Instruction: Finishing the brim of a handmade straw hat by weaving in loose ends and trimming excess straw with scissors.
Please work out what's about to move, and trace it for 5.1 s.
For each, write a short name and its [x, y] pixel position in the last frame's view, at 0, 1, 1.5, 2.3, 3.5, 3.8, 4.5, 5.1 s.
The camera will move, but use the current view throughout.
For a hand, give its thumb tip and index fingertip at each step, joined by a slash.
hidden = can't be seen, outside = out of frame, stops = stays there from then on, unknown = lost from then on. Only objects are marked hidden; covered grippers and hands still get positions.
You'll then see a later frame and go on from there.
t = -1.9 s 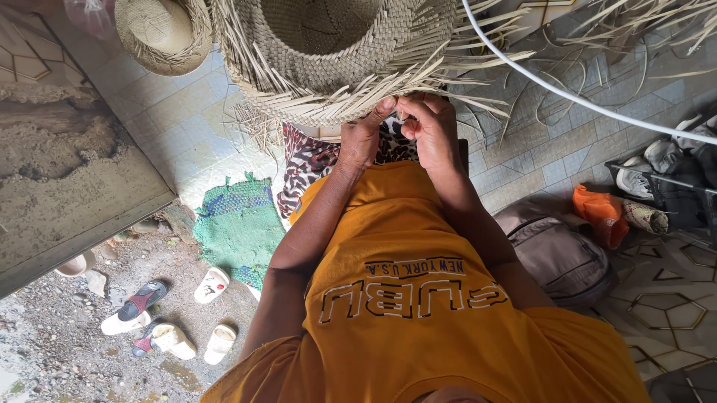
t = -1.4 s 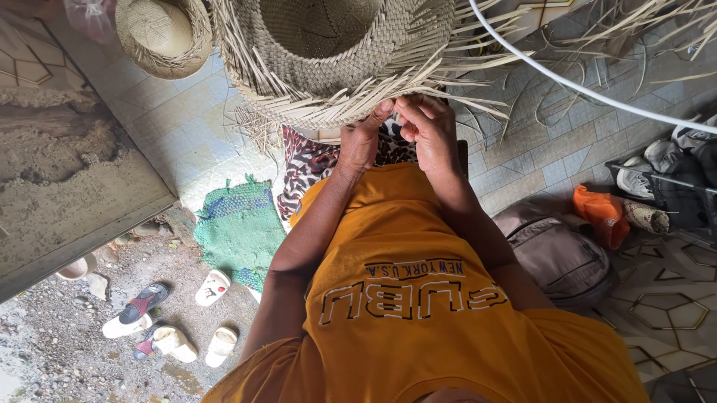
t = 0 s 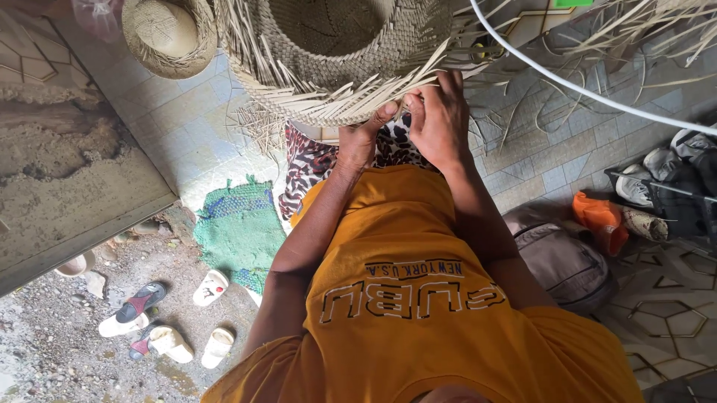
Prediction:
left hand: [391, 112]/[381, 91] [393, 114]/[375, 97] [389, 106]/[376, 81] [390, 95]/[391, 89] [404, 84]/[400, 109] [399, 105]/[390, 86] [396, 108]/[383, 87] [404, 93]/[398, 116]
right hand: [416, 99]/[418, 94] [404, 123]/[403, 119] [404, 109]/[409, 113] [408, 104]/[407, 110] [418, 98]/[415, 96] [412, 93]/[417, 87] [409, 96]/[416, 96] [406, 108]/[410, 112]

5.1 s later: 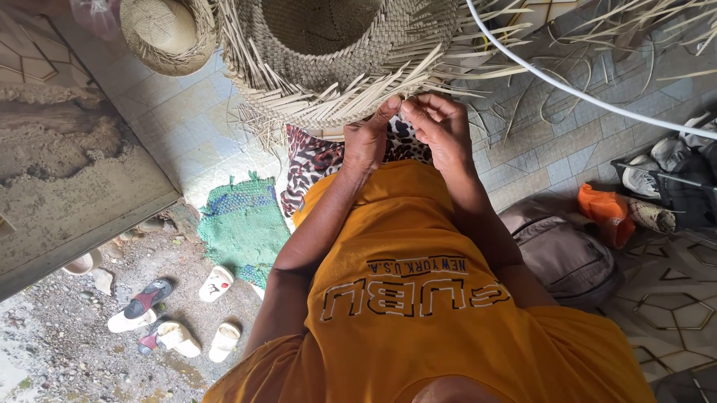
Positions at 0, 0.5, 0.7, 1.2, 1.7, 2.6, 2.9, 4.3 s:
left hand: [401, 88]/[395, 111] [406, 83]/[393, 118] [405, 84]/[395, 114] [393, 109]/[389, 100] [394, 112]/[390, 96] [396, 101]/[397, 92] [392, 105]/[393, 96] [400, 102]/[376, 81]
right hand: [403, 104]/[408, 107] [402, 102]/[407, 109] [405, 102]/[406, 107] [408, 100]/[408, 106] [408, 98]/[409, 106] [418, 91]/[415, 98] [429, 89]/[429, 74] [417, 110]/[417, 112]

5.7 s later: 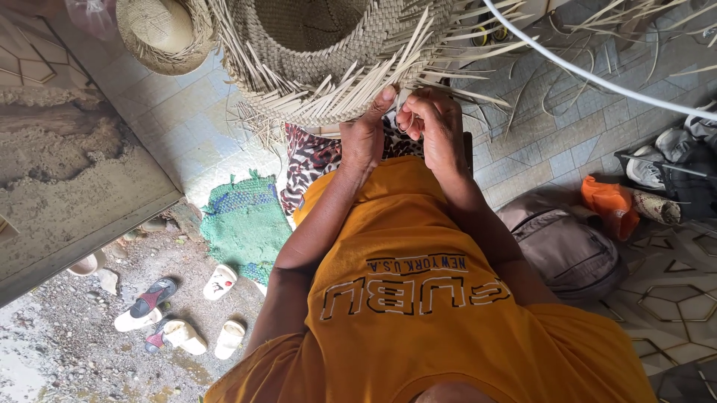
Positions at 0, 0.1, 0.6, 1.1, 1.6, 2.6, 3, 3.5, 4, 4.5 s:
left hand: [394, 95]/[387, 86] [393, 91]/[386, 82] [396, 94]/[395, 88] [398, 87]/[388, 78] [387, 100]/[377, 79] [391, 98]/[387, 93] [396, 79]/[387, 109] [391, 103]/[381, 91] [392, 90]/[392, 107] [399, 91]/[395, 97]
right hand: [412, 99]/[409, 109] [412, 98]/[409, 108] [407, 92]/[403, 103] [406, 88]/[412, 76] [408, 79]/[416, 74] [406, 106]/[403, 116] [406, 103]/[405, 111] [403, 102]/[400, 111] [404, 97]/[399, 107] [409, 86]/[405, 103]

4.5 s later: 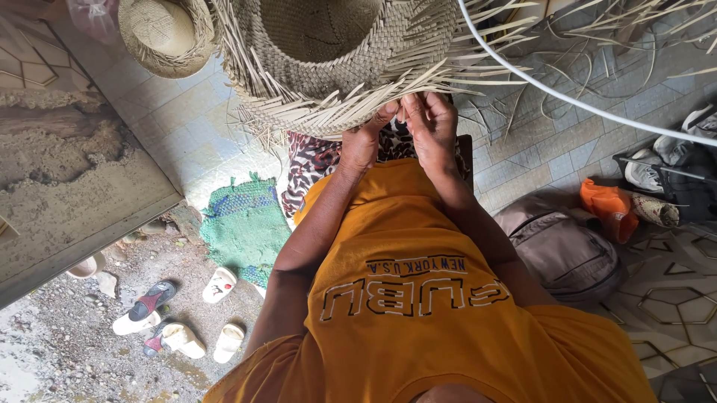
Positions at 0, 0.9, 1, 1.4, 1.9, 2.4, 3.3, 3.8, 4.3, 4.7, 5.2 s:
left hand: [396, 94]/[393, 101] [384, 109]/[372, 85] [384, 106]/[373, 79] [384, 108]/[374, 88] [384, 109]/[372, 89] [392, 93]/[386, 98] [388, 113]/[379, 92] [382, 111]/[384, 102] [385, 112]/[382, 102] [394, 96]/[381, 84] [391, 102]/[376, 81]
right hand: [406, 90]/[403, 106] [404, 93]/[405, 88] [410, 86]/[411, 81] [401, 89]/[402, 83] [403, 88]/[404, 82] [407, 97]/[401, 93] [465, 26]/[462, 31] [409, 110]/[408, 110] [404, 112]/[399, 108] [416, 120]/[417, 120] [409, 104]/[409, 112]

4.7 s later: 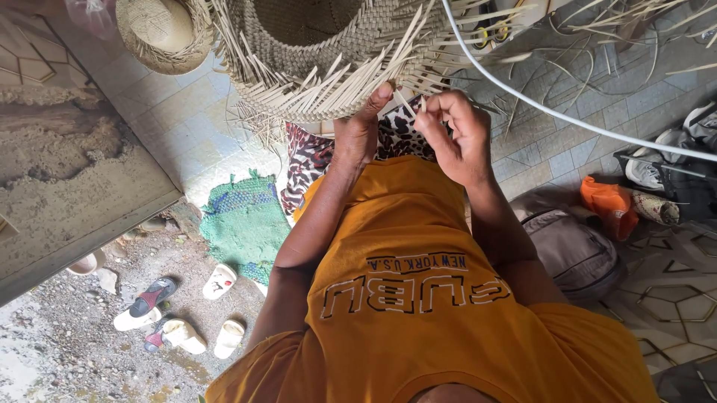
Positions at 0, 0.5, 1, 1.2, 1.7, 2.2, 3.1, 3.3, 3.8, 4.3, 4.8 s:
left hand: [395, 92]/[381, 79] [392, 97]/[377, 76] [400, 77]/[394, 85] [399, 69]/[395, 90] [390, 86]/[381, 77] [398, 88]/[395, 88] [391, 106]/[384, 88] [393, 104]/[386, 89] [390, 108]/[393, 100] [380, 101]/[383, 92] [388, 91]/[376, 78]
right hand: [418, 115]/[418, 115] [410, 100]/[410, 108] [408, 96]/[406, 104] [407, 95]/[404, 102] [408, 97]/[405, 98] [407, 104]/[410, 112] [403, 87]/[411, 93] [407, 86]/[415, 85] [433, 37]/[430, 42] [452, 57]/[453, 56] [402, 94]/[403, 102]

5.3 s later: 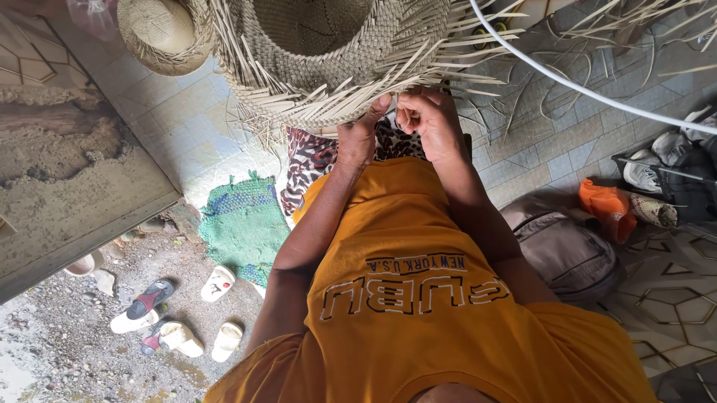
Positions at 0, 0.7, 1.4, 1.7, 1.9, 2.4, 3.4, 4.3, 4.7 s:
left hand: [391, 93]/[384, 85] [392, 98]/[383, 90] [393, 98]/[386, 86] [393, 98]/[382, 83] [391, 97]/[379, 81] [384, 100]/[376, 84] [380, 105]/[366, 82] [387, 94]/[370, 76] [388, 96]/[376, 78]
right hand: [404, 96]/[401, 104] [401, 93]/[400, 103] [397, 95]/[397, 103] [397, 94]/[395, 100] [401, 94]/[399, 100] [398, 82]/[404, 78] [402, 114]/[394, 107] [403, 103]/[403, 113] [403, 102]/[400, 110]

